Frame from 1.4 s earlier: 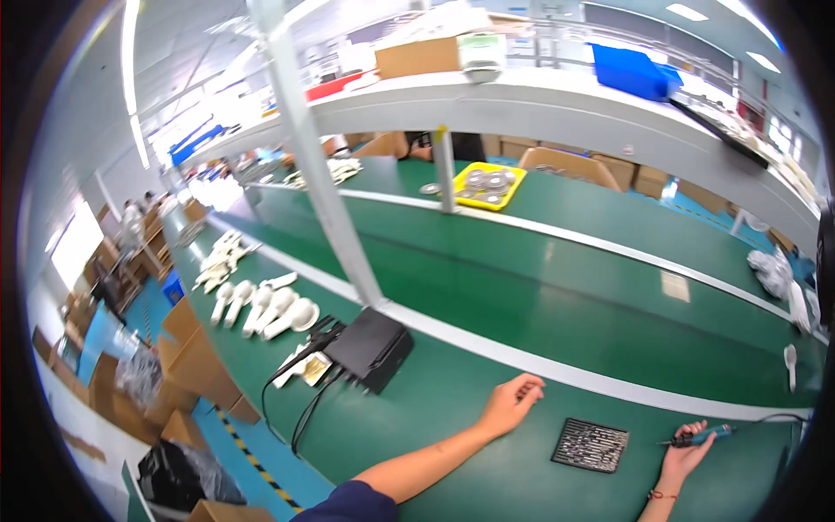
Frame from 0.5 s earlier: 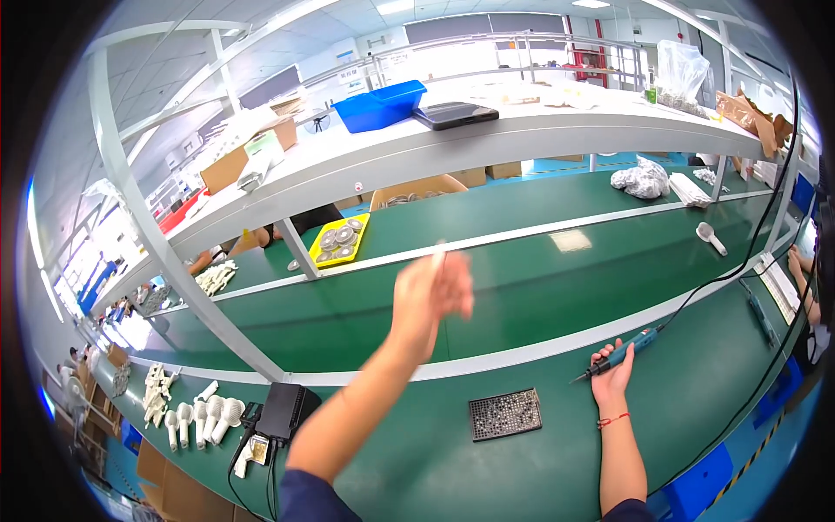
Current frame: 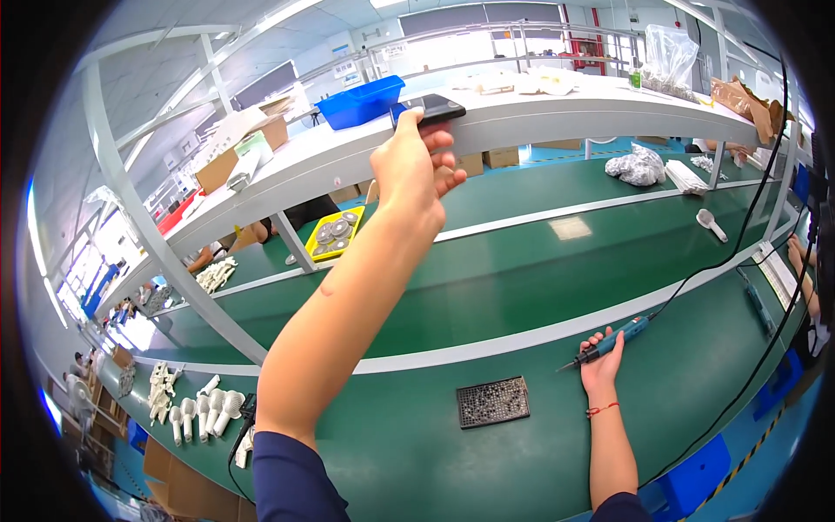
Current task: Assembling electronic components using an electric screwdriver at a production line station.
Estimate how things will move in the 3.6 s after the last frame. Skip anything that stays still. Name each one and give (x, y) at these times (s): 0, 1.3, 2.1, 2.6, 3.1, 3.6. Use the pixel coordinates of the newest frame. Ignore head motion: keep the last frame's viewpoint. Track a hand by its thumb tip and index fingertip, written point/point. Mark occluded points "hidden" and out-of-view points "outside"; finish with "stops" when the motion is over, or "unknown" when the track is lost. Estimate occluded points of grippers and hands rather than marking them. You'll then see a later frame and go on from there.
black smartphone: (431, 110) (382, 214) (360, 210) (297, 147) (309, 143) (294, 160)
left hand: (416, 116)/(438, 128) (324, 199)/(412, 177) (308, 188)/(381, 171) (293, 131)/(293, 136) (305, 139)/(308, 140) (365, 246)/(345, 203)

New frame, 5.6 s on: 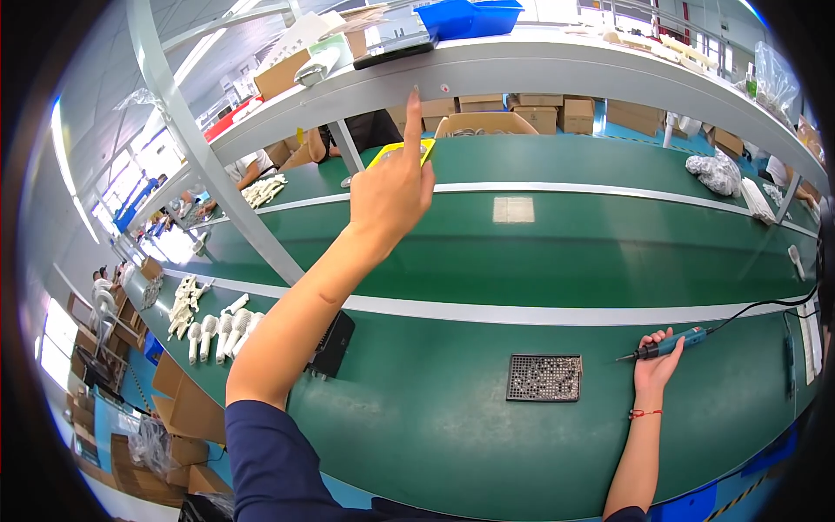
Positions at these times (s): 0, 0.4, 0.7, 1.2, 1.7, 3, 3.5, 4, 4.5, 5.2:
left hand: (422, 168)/(408, 99) (423, 161)/(408, 95) (434, 165)/(410, 96) (439, 158)/(425, 91) (442, 160)/(426, 91) (441, 162)/(432, 98) (436, 162)/(417, 94) (411, 151)/(418, 89) (442, 251)/(446, 234) (413, 335)/(410, 320)

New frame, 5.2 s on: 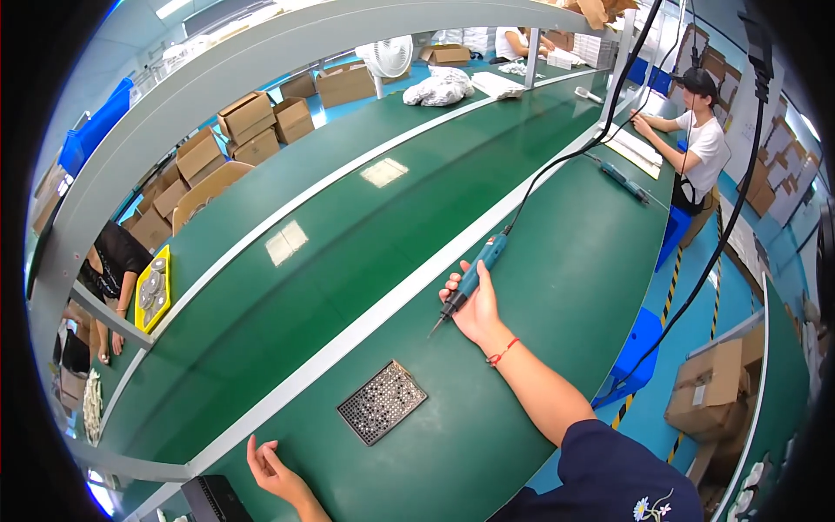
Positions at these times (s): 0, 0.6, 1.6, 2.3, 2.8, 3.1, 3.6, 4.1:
teal electric screwdriver: (472, 278) (477, 275) (470, 272) (455, 277) (492, 258) (502, 242) (503, 232) (491, 245)
left hand: (264, 449)/(251, 438) outside (304, 521)/(287, 473) (277, 452)/(277, 408) (276, 447)/(283, 440) (294, 435)/(302, 431) stops
right hand: (481, 262)/(463, 265) (483, 260)/(466, 264) (474, 258)/(459, 264) (460, 262)/(448, 270) (494, 243)/(480, 248) (507, 235)/(486, 236) (504, 224)/(484, 226) (490, 227)/(482, 241)

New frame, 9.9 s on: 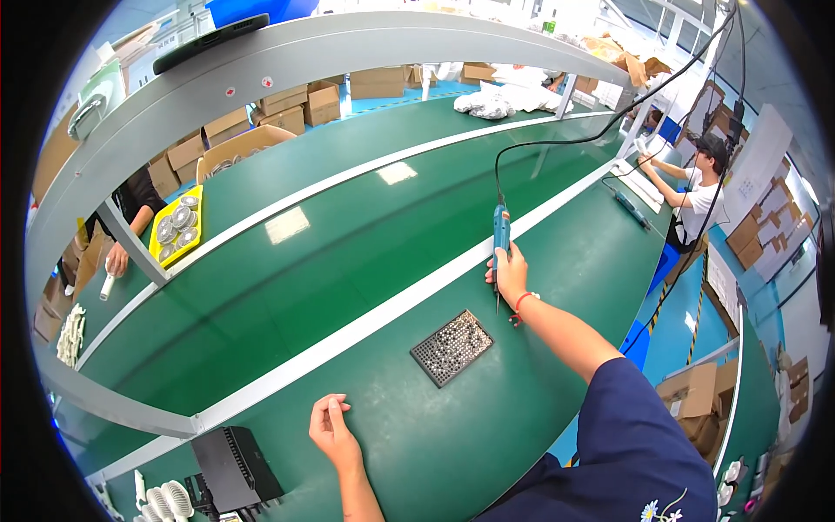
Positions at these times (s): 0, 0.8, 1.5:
teal electric screwdriver: hidden (500, 245) (520, 241)
left hand: (332, 400)/(341, 400) (328, 401)/(339, 402) (360, 384)/(362, 382)

